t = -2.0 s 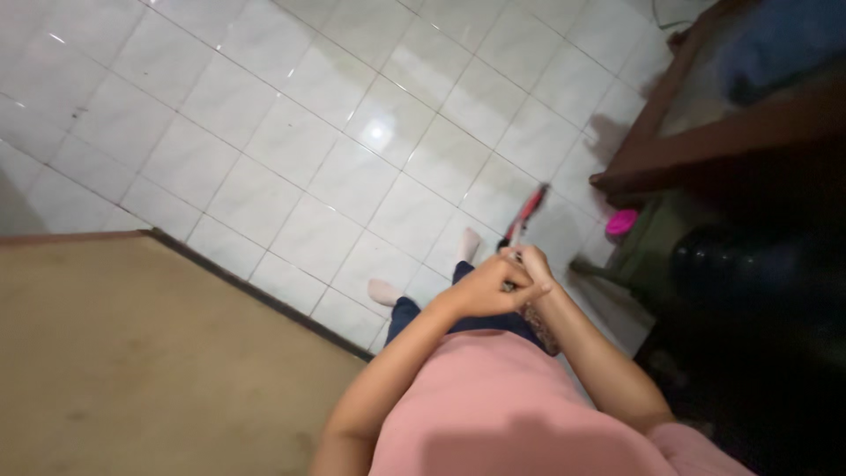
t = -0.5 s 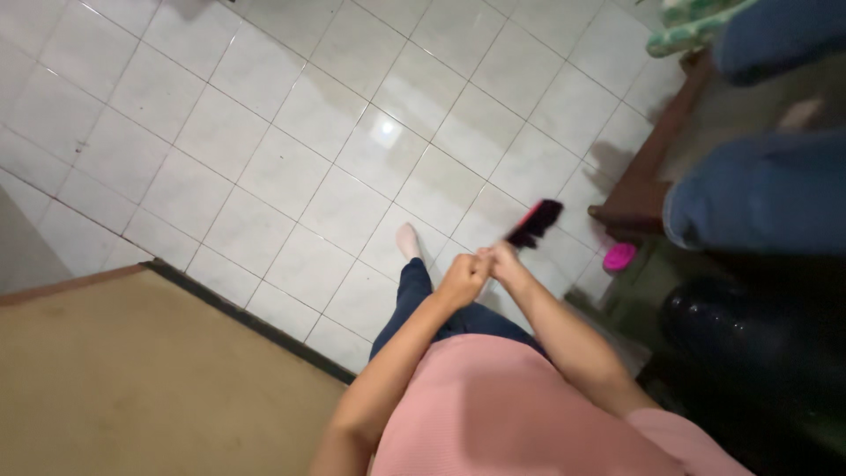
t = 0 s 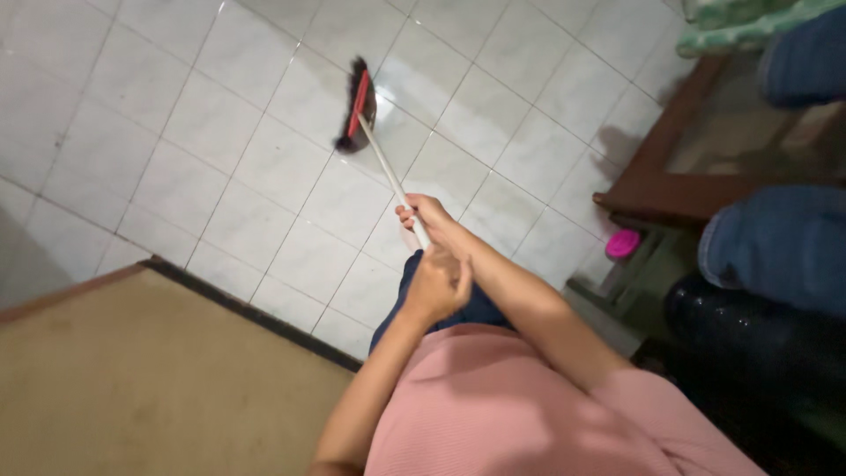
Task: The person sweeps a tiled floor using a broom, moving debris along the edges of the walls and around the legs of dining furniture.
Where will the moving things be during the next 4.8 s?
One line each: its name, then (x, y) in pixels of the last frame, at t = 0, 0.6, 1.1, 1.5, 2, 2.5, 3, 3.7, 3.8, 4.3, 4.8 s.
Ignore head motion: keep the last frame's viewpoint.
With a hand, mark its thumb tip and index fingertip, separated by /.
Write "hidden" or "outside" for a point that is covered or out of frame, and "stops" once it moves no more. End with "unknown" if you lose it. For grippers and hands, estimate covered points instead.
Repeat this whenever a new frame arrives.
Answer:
broom with red head, dark bristles and white handle: (362, 119) (635, 98) (661, 20) outside outside (515, 35) outside outside outside outside outside
left hand: (467, 259)/(455, 281) (594, 151)/(572, 167) (633, 58)/(620, 78) (509, 45)/(507, 76) (544, 28)/(523, 68) (501, 84)/(492, 106) (557, 14)/(530, 50) outside outside outside outside
right hand: (406, 199)/(399, 200) (584, 140)/(576, 143) (616, 58)/(612, 61) (484, 81)/(482, 83) (493, 85)/(486, 88) (480, 109)/(476, 112) (480, 48)/(473, 55) (591, 7)/(588, 7) outside outside outside

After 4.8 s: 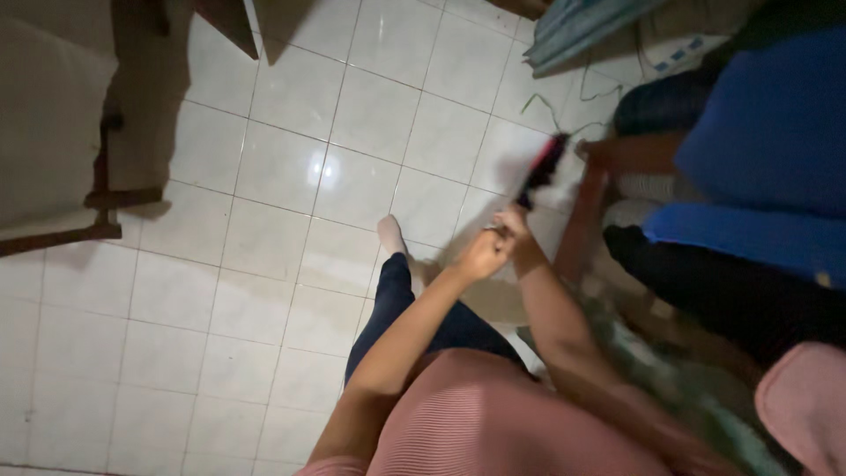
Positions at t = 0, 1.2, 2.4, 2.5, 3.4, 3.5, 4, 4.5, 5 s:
broom with red head, dark bristles and white handle: (539, 171) (611, 38) (432, 55) (371, 85) (404, 139) (357, 177) (312, 184) (342, 198) (309, 37)
left hand: (512, 243)/(499, 256) (581, 88)/(575, 101) (484, 157)/(492, 174) (466, 171)/(480, 193) (480, 197)/(490, 221) (457, 207)/(468, 229) (478, 252)/(480, 288) (434, 236)/(435, 240) (451, 104)/(457, 144)
right hand: (499, 207)/(497, 208) (566, 75)/(571, 75) (451, 140)/(448, 138) (419, 163)/(416, 161) (434, 178)/(438, 181) (411, 200)/(410, 204) (402, 193)/(406, 206) (390, 213)/(400, 216) (390, 84)/(394, 95)

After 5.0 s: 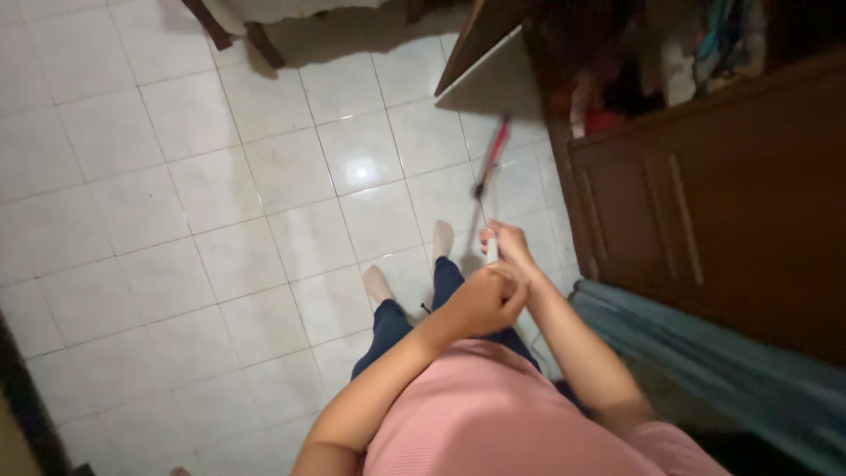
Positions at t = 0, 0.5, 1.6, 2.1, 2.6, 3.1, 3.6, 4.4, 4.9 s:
broom with red head, dark bristles and white handle: (493, 159) (499, 131) (513, 71) (372, 93) (257, 26) outside outside (198, 53) (148, 100)
left hand: (522, 289)/(498, 308) (488, 203)/(482, 224) (536, 147)/(527, 166) (371, 192)/(370, 214) (284, 134)/(276, 158) (333, 40)/(338, 61) (239, 4)/(265, 35) (239, 76)/(255, 105) (173, 197)/(159, 234)
right hand: (490, 220)/(485, 227) (465, 187)/(463, 194) (507, 117)/(506, 123) (374, 176)/(373, 184) (318, 122)/(315, 128) (338, 44)/(334, 48) (304, 70)/(310, 82) (272, 124)/(283, 133) (225, 162)/(224, 175)

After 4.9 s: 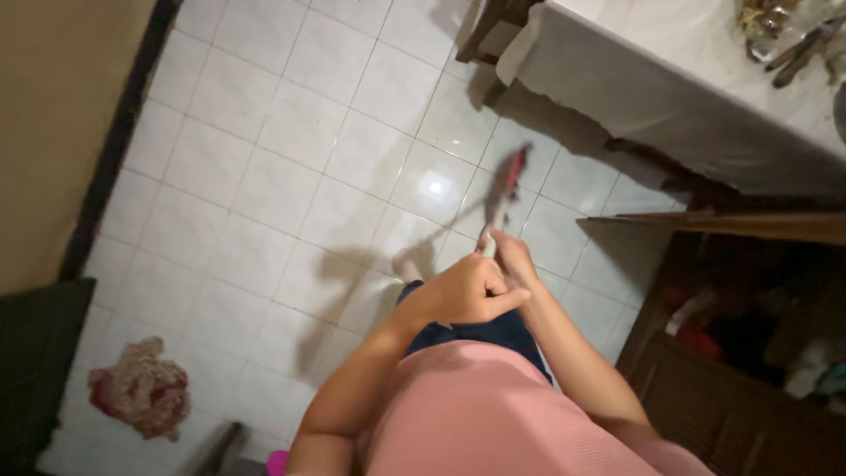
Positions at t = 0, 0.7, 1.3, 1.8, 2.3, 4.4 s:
broom with red head, dark bristles and white handle: (512, 182) (401, 168) (396, 235) (317, 128) (273, 280) (15, 280)
left hand: (517, 296)/(477, 304) (461, 267)/(444, 280) (456, 307)/(441, 314) (455, 275)/(440, 284) (435, 256)/(427, 250) (163, 180)/(179, 180)
right hand: (490, 230)/(486, 241) (428, 213)/(430, 224) (415, 258)/(416, 263) (400, 195)/(401, 209) (384, 244)/(397, 249) (208, 197)/(215, 196)

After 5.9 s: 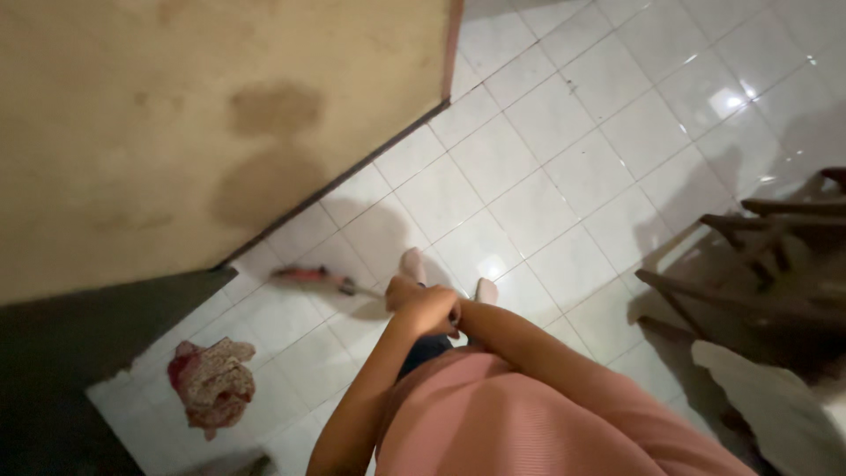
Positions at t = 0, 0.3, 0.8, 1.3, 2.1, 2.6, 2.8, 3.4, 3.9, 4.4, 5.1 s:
broom with red head, dark bristles and white handle: (321, 278) (389, 176) (411, 151) (340, 216) (573, 9) (620, 46) outside (573, 130) (661, 83) (631, 176) (772, 161)
left hand: (457, 339)/(453, 322) (494, 276)/(490, 274) (505, 318)/(507, 308) (478, 251)/(477, 244) (633, 175)/(639, 174) (640, 151)/(652, 155) (639, 122)/(654, 123) (612, 107)/(576, 100) (572, 136)/(551, 123) (625, 154)/(591, 142) (717, 224)/(691, 213)
right hand: (416, 309)/(418, 310) (451, 226)/(452, 229) (460, 233)/(466, 242) (445, 222)/(448, 223) (566, 130)/(565, 139) (589, 139)/(593, 144) (605, 117)/(610, 123) (535, 167)/(529, 165) (578, 134)/(571, 131) (579, 209)/(571, 192) (686, 193)/(679, 191)

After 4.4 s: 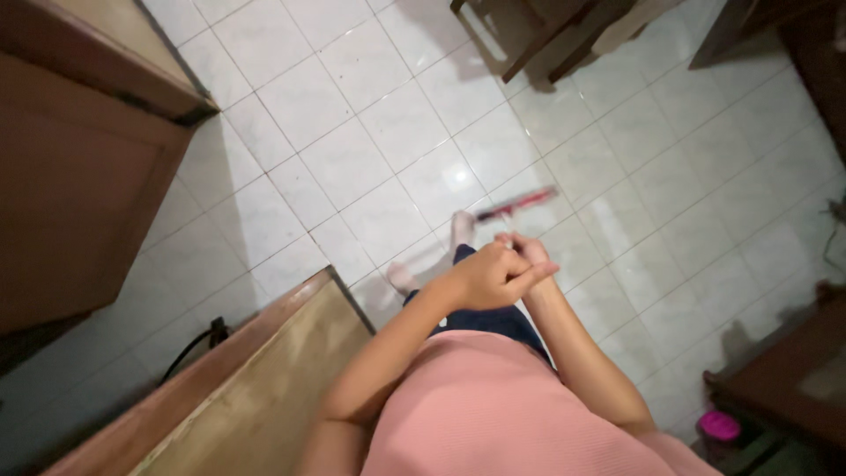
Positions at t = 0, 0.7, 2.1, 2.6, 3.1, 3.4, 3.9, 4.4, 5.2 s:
broom with red head, dark bristles and white handle: (513, 206) (470, 18) outside (364, 14) outside (236, 143) outside (208, 54) outside
left hand: (543, 274)/(515, 288) (548, 103)/(530, 120) (551, 65)/(543, 71) (450, 49)/(435, 71) (470, 24)/(466, 35) (407, 79)/(394, 97) outside outside outside
right hand: (515, 226)/(499, 234) (479, 88)/(479, 97) (471, 58)/(473, 68) (393, 69)/(391, 73) (368, 77)/(375, 95) (356, 159)/(364, 159) (333, 11)/(334, 7) (316, 57)/(325, 60) outside

